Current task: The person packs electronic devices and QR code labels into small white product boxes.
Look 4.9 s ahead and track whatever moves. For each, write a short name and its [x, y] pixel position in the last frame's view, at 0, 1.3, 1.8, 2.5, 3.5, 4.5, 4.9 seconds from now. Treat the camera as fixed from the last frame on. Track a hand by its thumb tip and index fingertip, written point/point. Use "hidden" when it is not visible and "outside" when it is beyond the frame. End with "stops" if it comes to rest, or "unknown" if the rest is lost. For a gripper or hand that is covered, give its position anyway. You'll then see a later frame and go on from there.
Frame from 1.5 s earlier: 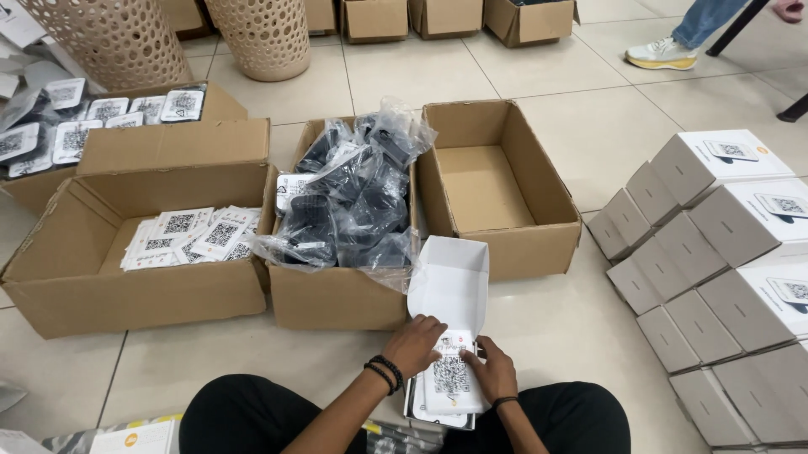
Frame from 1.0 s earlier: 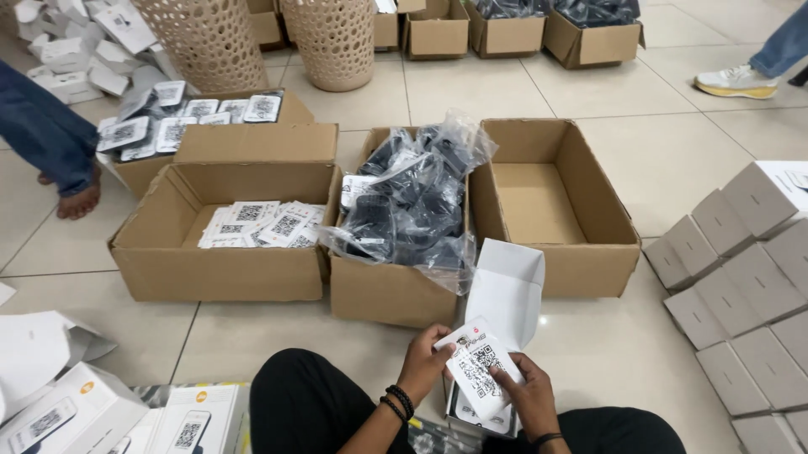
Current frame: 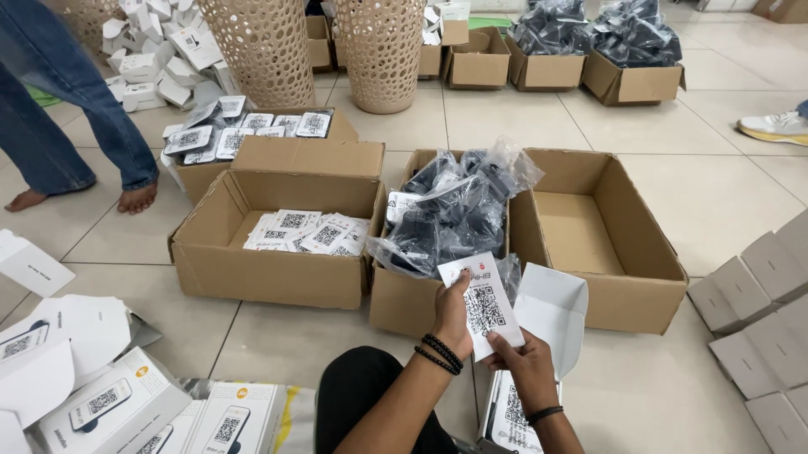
white product box: [537, 353] [537, 353] [513, 368] [520, 364] [499, 353] stops
bagged QR code device: [513, 414] [513, 414] [502, 414] [514, 410] [445, 261] [415, 181] [414, 180]
left hand: [465, 272]/[482, 273] [455, 331]/[460, 339] [486, 406]/[482, 370] [512, 399]/[496, 368] [418, 282]/[403, 257] [401, 291]/[392, 277] [428, 305]/[430, 300]
right hand: [494, 334]/[490, 337] [503, 344]/[497, 336] [517, 406]/[529, 384] [547, 397]/[539, 394] [466, 228]/[467, 232] [432, 199]/[453, 181] [501, 265]/[507, 249]

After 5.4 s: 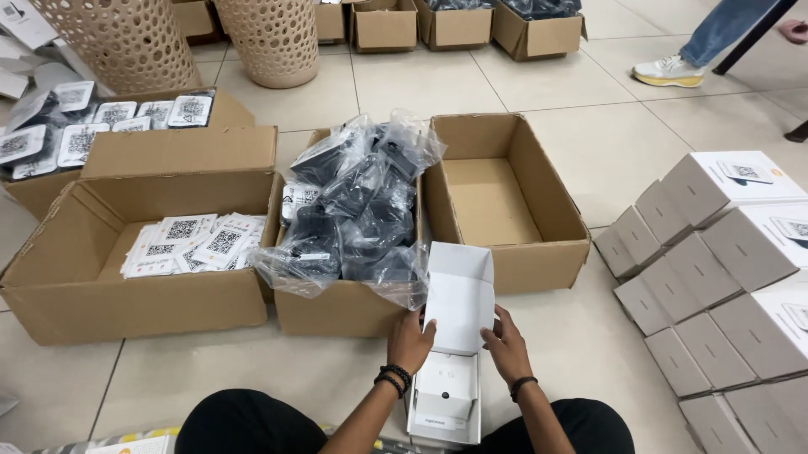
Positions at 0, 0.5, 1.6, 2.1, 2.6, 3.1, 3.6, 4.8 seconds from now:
white product box: [451, 353] [457, 377] [462, 380] [465, 379] [454, 367] [452, 367] [452, 359] [460, 371]
left hand: [435, 323]/[426, 308] [427, 375]/[421, 338] [416, 378]/[424, 346] [417, 378]/[426, 350] [444, 383]/[446, 357] [442, 387]/[420, 345] [438, 395]/[414, 350] [433, 356]/[424, 357]
right hand: [485, 331]/[497, 305] [480, 387]/[493, 335] [483, 382]/[496, 341] [492, 379]/[503, 343] [474, 390]/[477, 361] [468, 394]/[472, 363] [464, 390]/[468, 367] [495, 357]/[498, 336]

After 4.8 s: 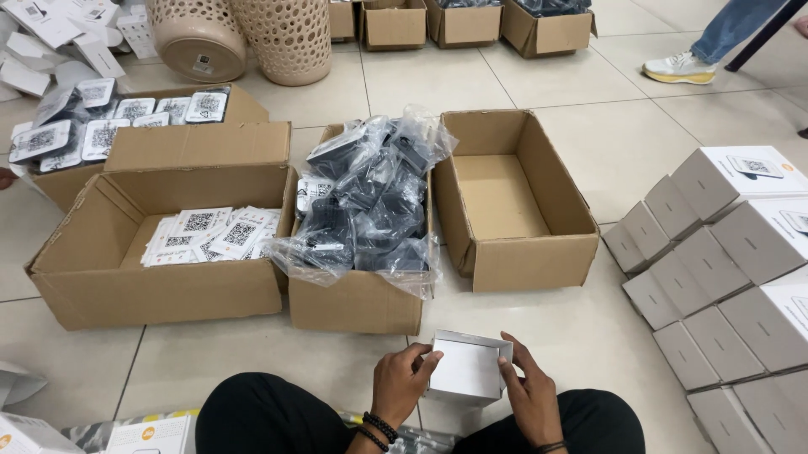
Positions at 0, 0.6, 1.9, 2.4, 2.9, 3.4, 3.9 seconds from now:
white product box: [467, 367] [461, 366] outside outside hidden hidden hidden
left hand: [440, 352]/[431, 353] [437, 350]/[429, 339] outside outside [278, 308]/[259, 281] [419, 292]/[427, 269] [422, 296]/[427, 269]
right hand: [502, 354]/[505, 333] [497, 358]/[498, 340] outside/[59, 438] outside/[89, 446] [387, 309]/[382, 286] [537, 301]/[537, 291] [476, 350]/[475, 341]

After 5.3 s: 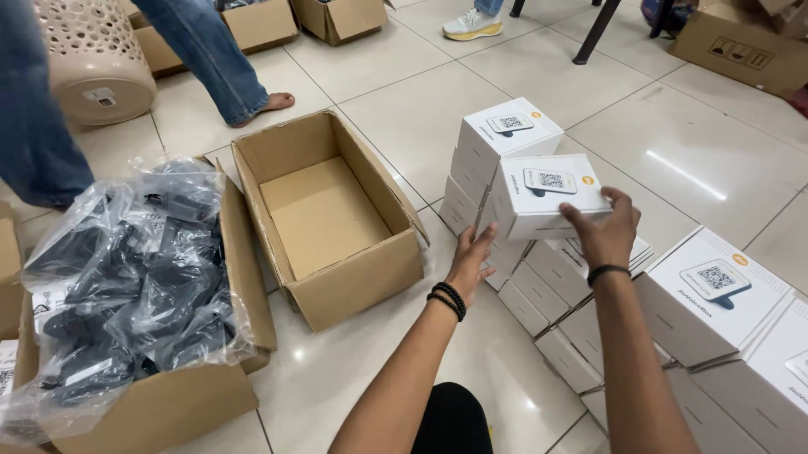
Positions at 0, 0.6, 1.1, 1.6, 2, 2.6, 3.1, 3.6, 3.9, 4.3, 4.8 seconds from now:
white product box: [547, 195] [485, 294] [482, 317] [357, 406] [343, 405] [340, 413] [339, 403] [285, 431] [288, 433] [291, 451] [306, 423]
QR code label: hidden hidden hidden hidden hidden hidden hidden hidden hidden [332, 421] [302, 377]
left hand: [492, 230]/[477, 226] [473, 272]/[469, 278] [389, 335]/[380, 332] [317, 407]/[322, 397] [342, 436]/[327, 423] [338, 449]/[322, 433] [330, 440]/[321, 421] [274, 441]/[285, 423] [268, 441]/[290, 421] [288, 440]/[300, 428] outside/[288, 450]
right hand: [560, 210]/[605, 193] [483, 290]/[506, 267] [469, 348]/[484, 306] [370, 408]/[369, 382] [351, 412]/[348, 373] [344, 414]/[337, 379] [356, 397]/[387, 344] [340, 450]/[317, 394] outside/[319, 397] [336, 404]/[325, 383] [331, 369]/[361, 318]

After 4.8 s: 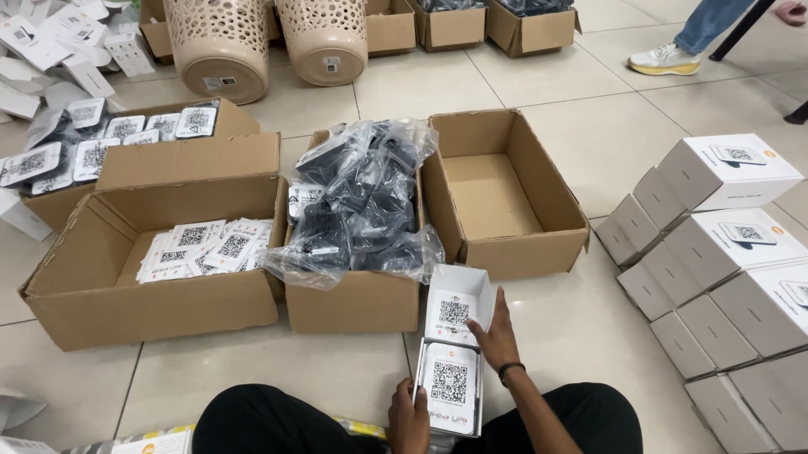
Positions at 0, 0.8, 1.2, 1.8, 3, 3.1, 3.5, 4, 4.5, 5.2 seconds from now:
white product box: [453, 351] [454, 352] [448, 353] [452, 345] [446, 356] [448, 363] [450, 363] [431, 362] [431, 362] [447, 363]
bagged QR code device: [449, 386] [452, 395] [449, 400] [502, 235] [478, 225] stops
QR code label: [453, 314] [448, 322] [448, 322] [448, 322] [448, 322] [448, 322] [448, 322] [402, 328] [221, 259] hidden
left hand: [422, 388]/[409, 377] [442, 375]/[426, 351] [441, 384]/[430, 353] [451, 307]/[438, 285] [426, 347]/[420, 336] [418, 332]/[423, 338] [429, 344]/[422, 330] [373, 313]/[378, 299] [229, 267]/[217, 260] [426, 310]/[426, 314]
right hand: [467, 321]/[504, 286] [461, 379]/[473, 349] [455, 388]/[468, 352] [517, 236]/[527, 219] [471, 354]/[477, 341] [493, 334]/[481, 340] [469, 347]/[485, 320] [428, 312]/[424, 301] [331, 269]/[327, 251] [489, 316]/[488, 316]

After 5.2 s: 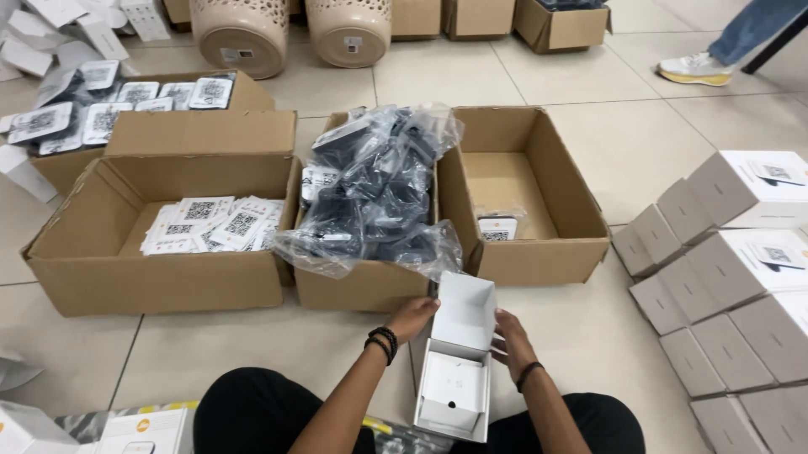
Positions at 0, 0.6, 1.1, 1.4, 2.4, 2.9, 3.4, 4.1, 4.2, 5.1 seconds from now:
white product box: [458, 357] [475, 348] [471, 358] [469, 361] [469, 354] [466, 338] [467, 345] [462, 356] [459, 350] [476, 310]
left hand: [436, 301]/[436, 305] [443, 333]/[435, 290] [436, 365]/[439, 311] [436, 365]/[438, 314] [420, 358]/[438, 314] [434, 349]/[439, 327] [449, 360]/[428, 342] [441, 381]/[410, 371] [439, 376]/[414, 361] [446, 331]/[447, 317]
right hand: [500, 311]/[499, 311] [503, 344]/[505, 318] [495, 369]/[500, 327] [490, 370]/[497, 330] [471, 396]/[487, 344] [475, 364]/[480, 328] [478, 359]/[482, 329] [472, 368]/[488, 330] [468, 364]/[494, 324] [498, 335]/[500, 311]

